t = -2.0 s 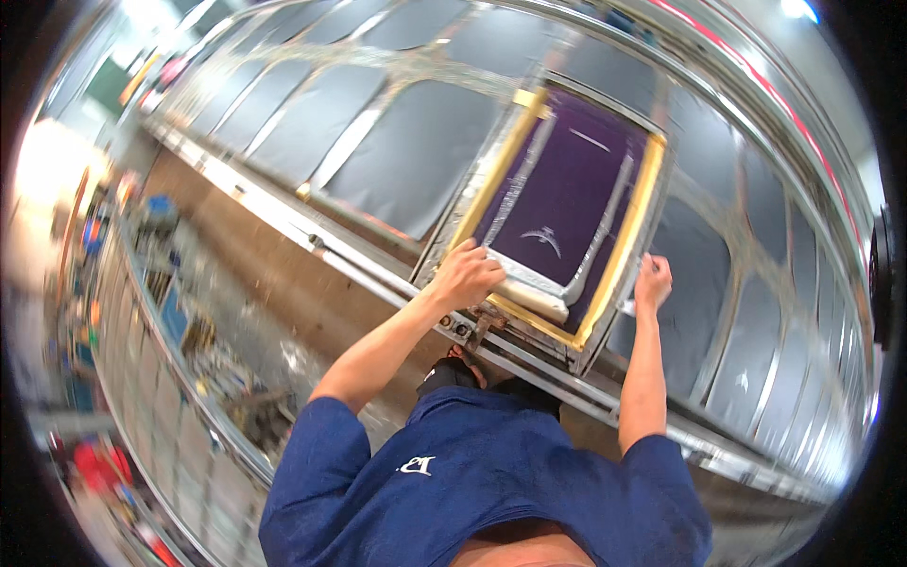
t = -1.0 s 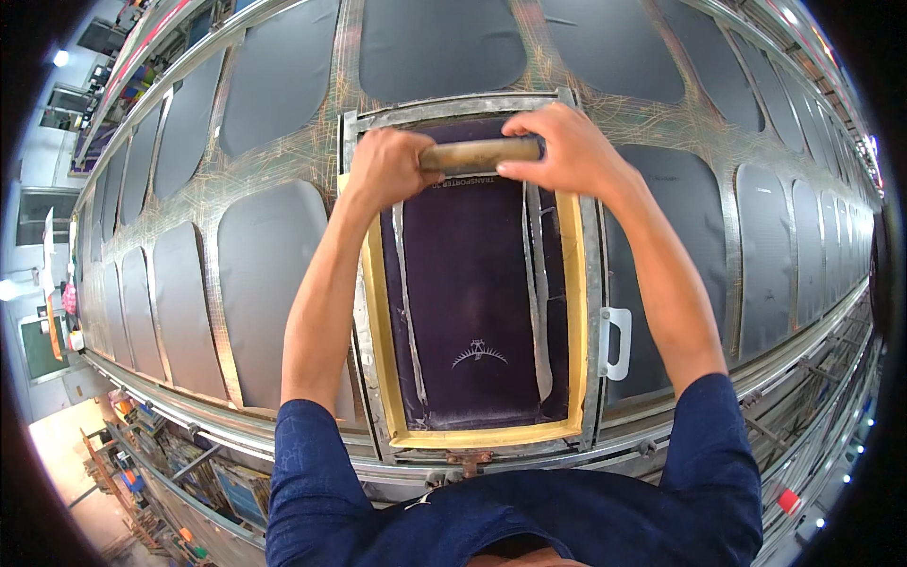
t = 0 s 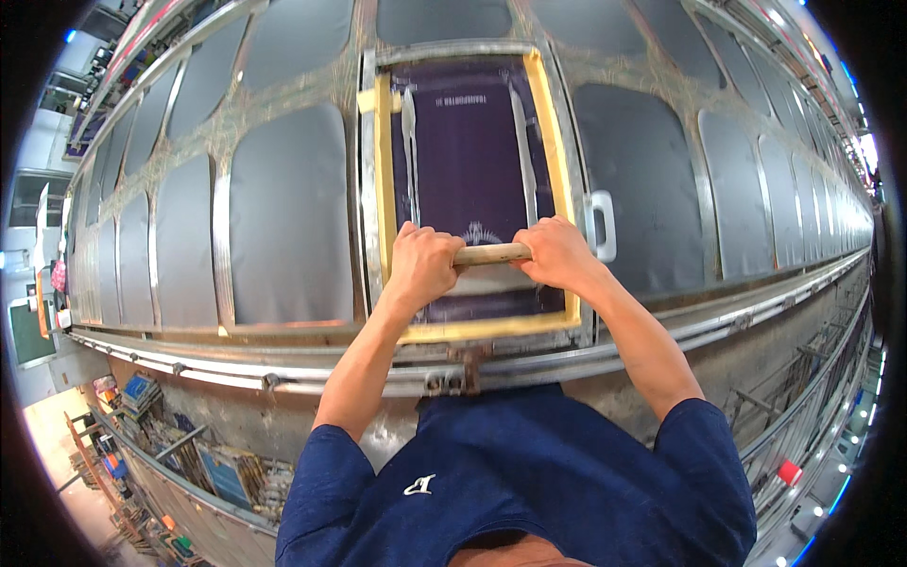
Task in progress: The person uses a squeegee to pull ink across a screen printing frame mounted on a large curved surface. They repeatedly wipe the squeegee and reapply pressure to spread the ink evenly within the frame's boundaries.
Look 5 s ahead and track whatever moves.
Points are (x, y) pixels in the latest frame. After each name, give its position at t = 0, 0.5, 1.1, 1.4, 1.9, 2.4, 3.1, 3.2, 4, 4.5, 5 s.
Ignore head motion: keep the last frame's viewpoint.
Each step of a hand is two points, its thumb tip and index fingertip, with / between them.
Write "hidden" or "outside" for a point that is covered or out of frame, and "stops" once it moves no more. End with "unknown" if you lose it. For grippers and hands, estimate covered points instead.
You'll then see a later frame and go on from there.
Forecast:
wooden-handled squeegee: (486, 257) (464, 62) (486, 234) (491, 285) (454, 281) (298, 327) (295, 131) (287, 112) (296, 284) (290, 135) (295, 93)
metal screen printing frame with purple mesh: (475, 191) (475, 191) (475, 191) (467, 189) (444, 171) (306, 201) (308, 210) stops
left hand: (457, 262)/(457, 254) (444, 79)/(435, 66) (456, 242)/(454, 235) (455, 293)/(453, 283) (414, 299)/(417, 284) (271, 339)/(271, 325) (271, 144)/(271, 136) (270, 132)/(267, 120) (271, 289)/(272, 283) (274, 150)/(267, 142) (278, 112)/(278, 96)
right hand: (517, 263)/(523, 248) (490, 76)/(497, 65) (513, 244)/(521, 229) (572, 189)/(583, 172) (585, 157)/(591, 169) (402, 187)/(413, 197) (313, 123)/(326, 100) (298, 116)/(311, 91) (319, 292)/(325, 279) (311, 142)/(320, 128) (313, 102)/(323, 86)

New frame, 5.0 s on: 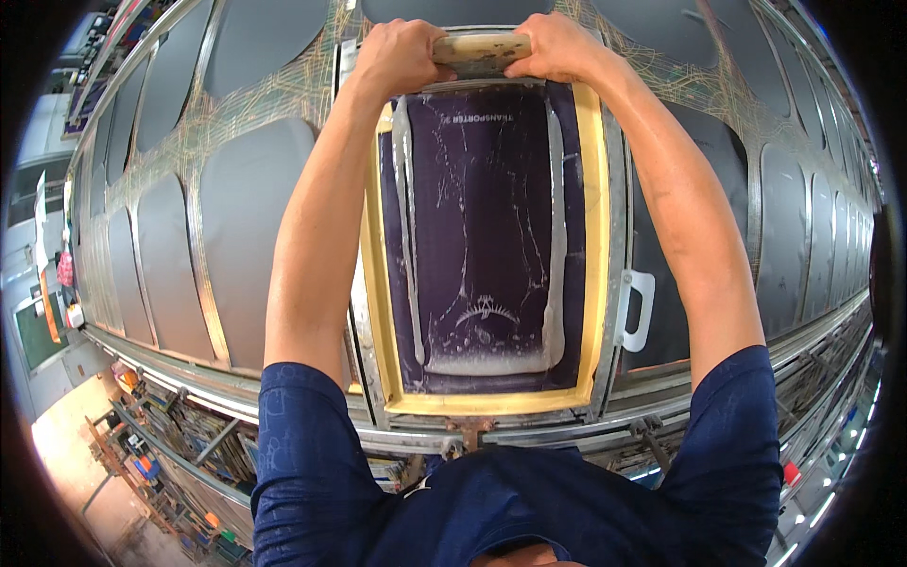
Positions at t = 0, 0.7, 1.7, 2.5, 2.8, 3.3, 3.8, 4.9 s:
wooden-handled squeegee: (479, 51) (505, 359) (283, 377) (261, 147) (255, 102) (275, 299) (249, 182) (290, 351)
metal screen printing frame with purple mesh: (482, 227) (482, 227) (287, 226) (292, 240) stops
left hand: (450, 74)/(446, 48) (462, 359)/(460, 353) (260, 379)/(261, 376) (237, 158)/(232, 153) (238, 129)/(235, 110) (256, 306)/(250, 304) (235, 202)/(225, 191) (270, 354)/(261, 349)
right hand: (511, 74)/(519, 53) (537, 334)/(545, 294) (389, 236)/(405, 238) (250, 158)/(265, 120) (274, 113)/(291, 87) (300, 308)/(304, 297) (274, 189)/(281, 172) (313, 360)/(316, 344)

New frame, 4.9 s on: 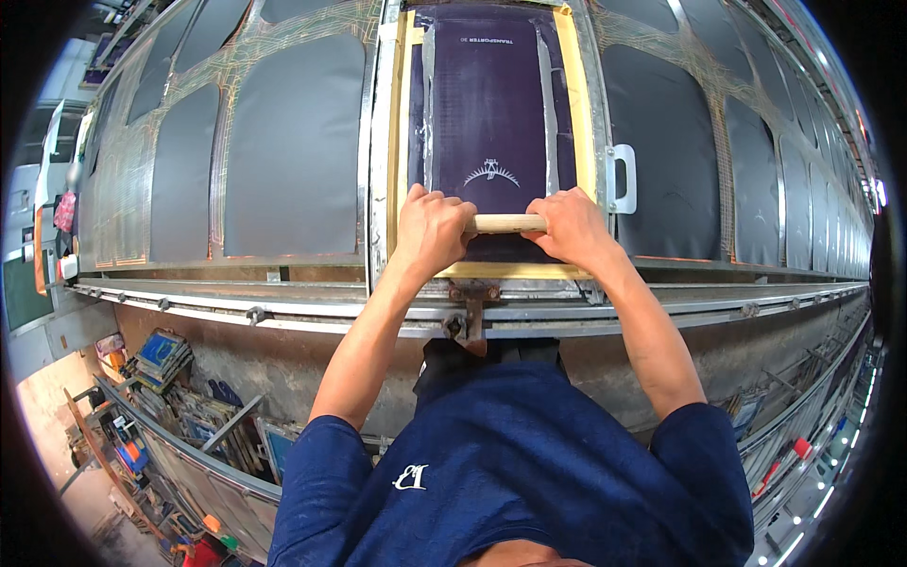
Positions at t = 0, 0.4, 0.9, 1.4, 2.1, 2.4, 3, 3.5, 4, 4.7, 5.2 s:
wooden-handled squeegee: (502, 224) (504, 235) (355, 224) (287, 279) (301, 42) (310, 30) (290, 230) (313, 27) (301, 73) (299, 239) (216, 238)
metal screen printing frame with purple mesh: (489, 130) (489, 136) (371, 130) (323, 140) (312, 148) (312, 148) (312, 148) (312, 148) (312, 148) (337, 144) (238, 154)
left hand: (465, 232)/(463, 221) (458, 246)/(460, 236) (328, 238)/(324, 221) (262, 280)/(263, 273) (285, 63)/(283, 50) (291, 53)/(289, 38) (268, 232)/(263, 229) (293, 49)/(290, 38) (284, 92)/(281, 78) (275, 247)/(269, 240) (203, 250)/(199, 237)
right hand: (527, 236)/(535, 217) (615, 137)/(620, 146) (489, 116)/(499, 123) (412, 121)/(425, 127) (312, 48)/(328, 29) (329, 40)/(339, 26) (316, 231)/(319, 221) (332, 37)/(341, 23) (324, 81)/(330, 68) (431, 127)/(446, 133) (291, 132)/(302, 137)

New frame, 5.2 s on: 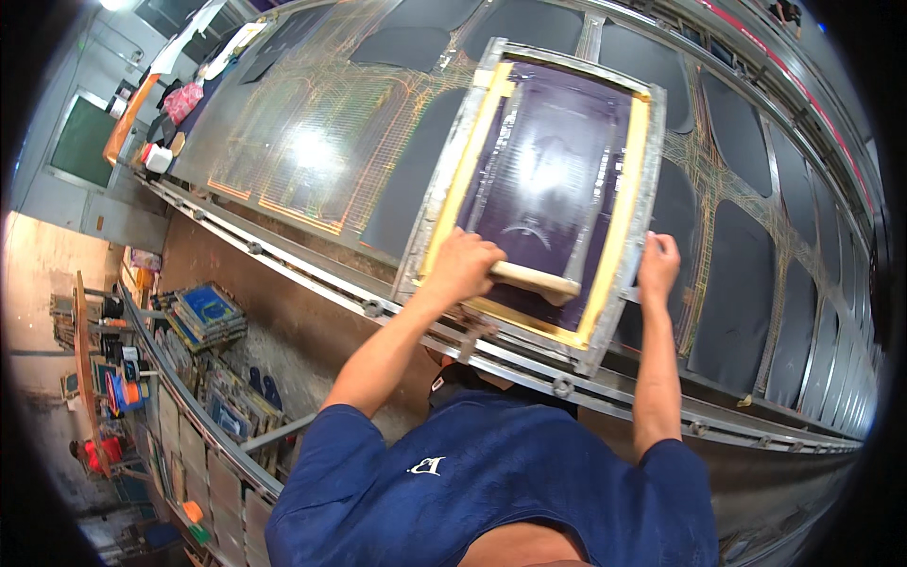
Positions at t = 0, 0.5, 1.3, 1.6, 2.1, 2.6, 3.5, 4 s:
wooden-handled squeegee: (527, 278) (432, 288) (515, 82) (503, 113) (451, 241) (521, 79) (444, 243) (429, 284)
metal screen printing frame with purple mesh: (539, 196) (483, 184) stops
left hand: (491, 278)/(499, 263) (398, 281)/(412, 270) (492, 93)/(493, 78) (478, 124)/(480, 108) (425, 231)/(430, 224) (499, 89)/(501, 74) (418, 239)/(423, 228) (399, 282)/(414, 266)
right hand: (652, 233)/(651, 240) (584, 208)/(588, 214) (529, 98)/(539, 90) (517, 133)/(530, 125) (473, 255)/(484, 248) (535, 99)/(544, 90) (471, 243)/(491, 233) (580, 209)/(587, 214)

